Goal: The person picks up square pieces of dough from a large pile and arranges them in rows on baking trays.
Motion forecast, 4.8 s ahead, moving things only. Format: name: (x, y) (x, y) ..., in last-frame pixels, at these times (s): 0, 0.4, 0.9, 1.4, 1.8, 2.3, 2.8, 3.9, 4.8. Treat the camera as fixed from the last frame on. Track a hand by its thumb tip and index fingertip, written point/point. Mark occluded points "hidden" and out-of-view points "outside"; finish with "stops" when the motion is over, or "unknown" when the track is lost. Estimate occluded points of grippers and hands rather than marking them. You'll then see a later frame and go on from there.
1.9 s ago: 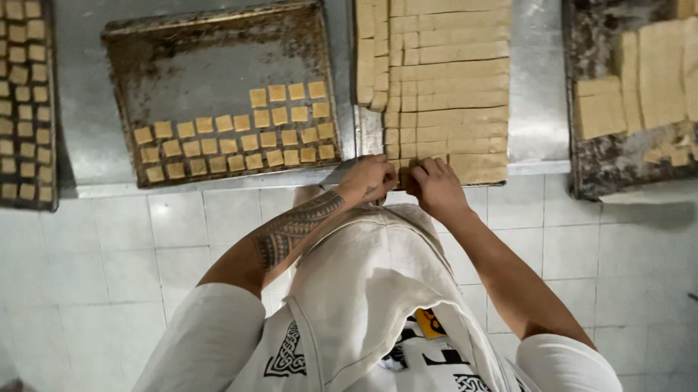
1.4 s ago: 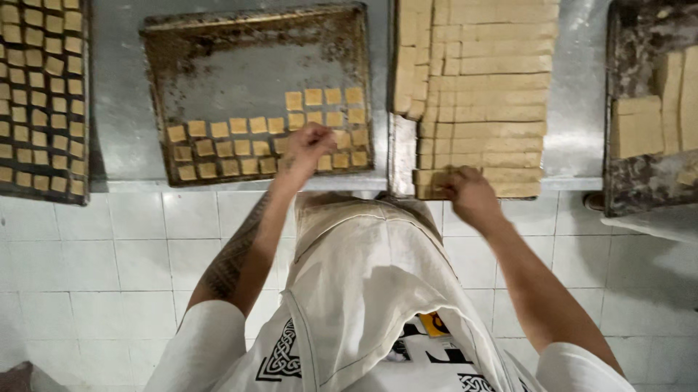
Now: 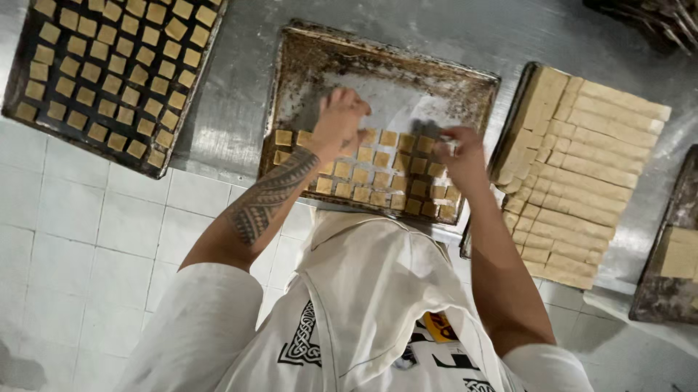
square dough piece: hidden hidden hidden (531, 238) (551, 231) (441, 145) (337, 115) (343, 121) (343, 121)
square dough piece: hidden hidden hidden (503, 224) (509, 204) (347, 123) (315, 114) (325, 118) (325, 118)
left hand: (365, 136)/(367, 116) (424, 184)/(429, 171) (467, 233)/(473, 214) (466, 224)/(464, 217) (478, 191)/(471, 187) (342, 113)/(336, 112) (330, 114)/(328, 100) (468, 221)/(471, 207) (419, 147)/(422, 144)
right hand: (436, 147)/(446, 132) (525, 205)/(529, 199) (487, 237)/(494, 222) (491, 232)/(489, 221) (503, 217)/(508, 206) (436, 142)/(441, 137) (358, 116)/(355, 106) (521, 231)/(524, 224) (494, 188)/(494, 184)

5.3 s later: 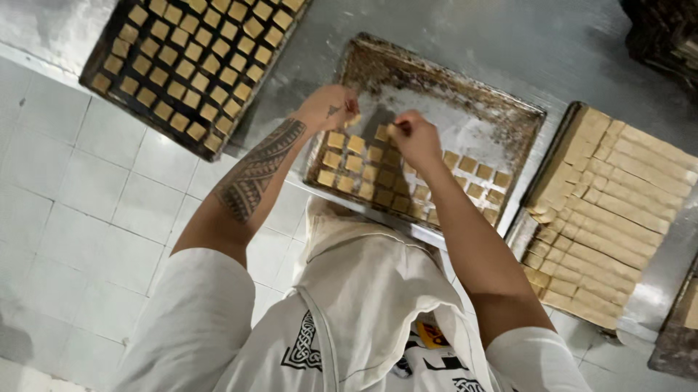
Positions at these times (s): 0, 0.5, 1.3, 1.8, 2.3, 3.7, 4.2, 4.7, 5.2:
square dough piece: (393, 130) (368, 133) (344, 123) stops
square dough piece: (353, 118) (351, 128) (321, 118) stops
square dough piece: hidden hidden hidden hidden (555, 258) (488, 150) (507, 145) (526, 139) (526, 139)
square dough piece: hidden hidden hidden hidden (540, 251) (430, 151) (455, 147) (502, 129) (480, 140)
square dough piece: hidden hidden hidden hidden (534, 248) (423, 150) (449, 148) (460, 116) (457, 135)
left hand: (351, 112)/(348, 112) (350, 138)/(355, 118) (459, 198)/(460, 186) (501, 253)/(509, 237) (499, 247)/(498, 239) (404, 143)/(405, 145) (438, 146)/(439, 149) (442, 125)/(436, 127) (436, 145)/(447, 129)
right hand: (395, 128)/(399, 122) (381, 140)/(375, 125) (564, 239)/(571, 234) (532, 259)/(532, 241) (525, 261)/(526, 248) (485, 153)/(486, 148) (471, 154)/(482, 149) (489, 138)/(495, 138) (472, 160)/(473, 137)

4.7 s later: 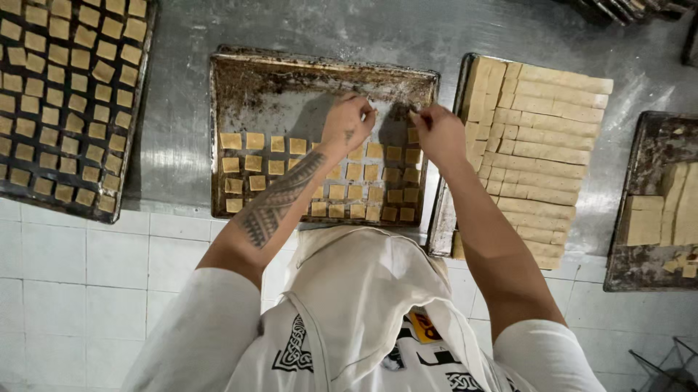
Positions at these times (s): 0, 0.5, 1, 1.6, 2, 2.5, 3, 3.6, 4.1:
square dough piece: (414, 113) (396, 129) (406, 114) stops
square dough piece: (371, 110) (375, 128) (375, 131) (411, 113) stops
square dough piece: hidden hidden hidden hidden hidden (504, 209) (511, 213) (455, 168) (385, 122)
square dough piece: hidden hidden hidden hidden hidden (469, 205) (435, 191) (372, 142) (362, 123)
left hand: (368, 118)/(364, 120) (370, 138)/(377, 120) (368, 136)/(374, 122) (432, 192)/(432, 184) (438, 233)/(449, 206) (443, 209)/(441, 201) (408, 181)/(405, 179) (358, 149)/(350, 151) (365, 134)/(364, 118)
right hand: (418, 120)/(425, 119) (408, 145)/(404, 122) (405, 145)/(410, 119) (522, 216)/(525, 212) (463, 223)/(465, 209) (462, 216)/(459, 205) (466, 210)/(461, 199) (433, 165)/(435, 161) (391, 126)/(388, 112)

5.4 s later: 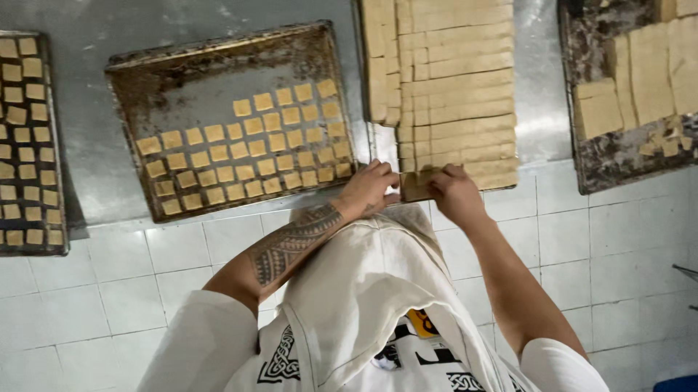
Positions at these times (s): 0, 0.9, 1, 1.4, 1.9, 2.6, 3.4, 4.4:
square dough piece: hidden (410, 162) (403, 159) (282, 110) (214, 121) (210, 99) stops
square dough piece: hidden (377, 153) (343, 142) (206, 115) (189, 117) (194, 112) (203, 105) (187, 102)
left hand: (396, 200)/(398, 184) (380, 154)/(374, 151) (344, 140)/(340, 137) (223, 110)/(224, 109) (225, 122)/(217, 110) (216, 129)/(221, 116) (207, 111)/(204, 99) (278, 129)/(274, 112)
right hand: (430, 189)/(429, 181) (410, 166)/(413, 160) (401, 156)/(405, 152) (308, 111)/(315, 103) (250, 118)/(243, 106) (342, 114)/(349, 98) (489, 175)/(495, 167) (464, 176)/(465, 168)

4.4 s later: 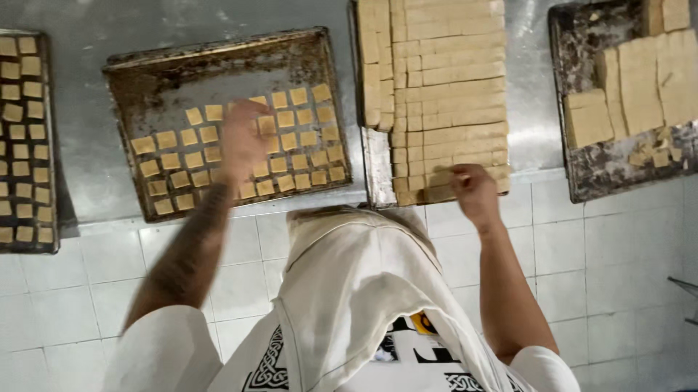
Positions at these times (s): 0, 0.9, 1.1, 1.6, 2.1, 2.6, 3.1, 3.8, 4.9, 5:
square dough piece: hidden (401, 165) (408, 162) (419, 157) (360, 161) (261, 113) (238, 114) (230, 108) stops
square dough piece: hidden (386, 164) (389, 165) (380, 158) (271, 135) (181, 106) (211, 116) stops
left hand: (271, 132)/(267, 115) (388, 182)/(388, 171) (392, 178)/(389, 174) (382, 161)/(378, 162) (260, 129)/(264, 130) (170, 95)/(174, 104) (215, 131)/(208, 109) (132, 111)/(120, 100) (462, 168)/(449, 148) (462, 146)/(453, 126)
right hand: (452, 178)/(453, 170) (407, 174)/(402, 164) (411, 163)/(415, 158) (423, 162)/(426, 162) (363, 158)/(364, 155) (260, 109)/(261, 105) (241, 112)/(238, 96) (364, 106)/(370, 92) (490, 182)/(493, 172) (493, 178)/(493, 169)

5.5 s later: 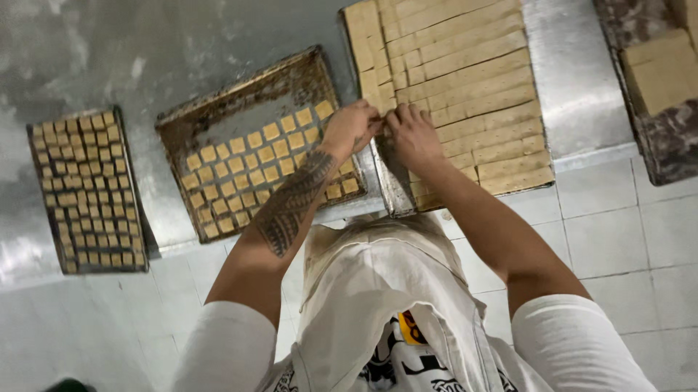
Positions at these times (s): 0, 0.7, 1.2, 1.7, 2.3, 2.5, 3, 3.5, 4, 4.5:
square dough piece: (377, 118) (222, 171) (158, 173) (161, 191) (161, 185) stops
square dough piece: (388, 118) (345, 137) (357, 155) (302, 176) (264, 123) (280, 116) stops
left hand: (379, 125)/(377, 120) (208, 174)/(218, 167) (153, 173)/(152, 167) (165, 193)/(161, 188) (195, 176)/(181, 159) (243, 179)/(235, 163) (305, 166)/(298, 149) (357, 156)/(357, 150) (359, 161)/(355, 155) (354, 155)/(353, 152)
right hand: (391, 140)/(390, 118) (373, 136)/(375, 125) (407, 133)/(410, 124) (355, 159)/(364, 149) (302, 115)/(307, 100) (307, 109)/(305, 99) (339, 89)/(336, 75) (379, 154)/(371, 137) (380, 158)/(374, 145) (379, 157)/(371, 145)

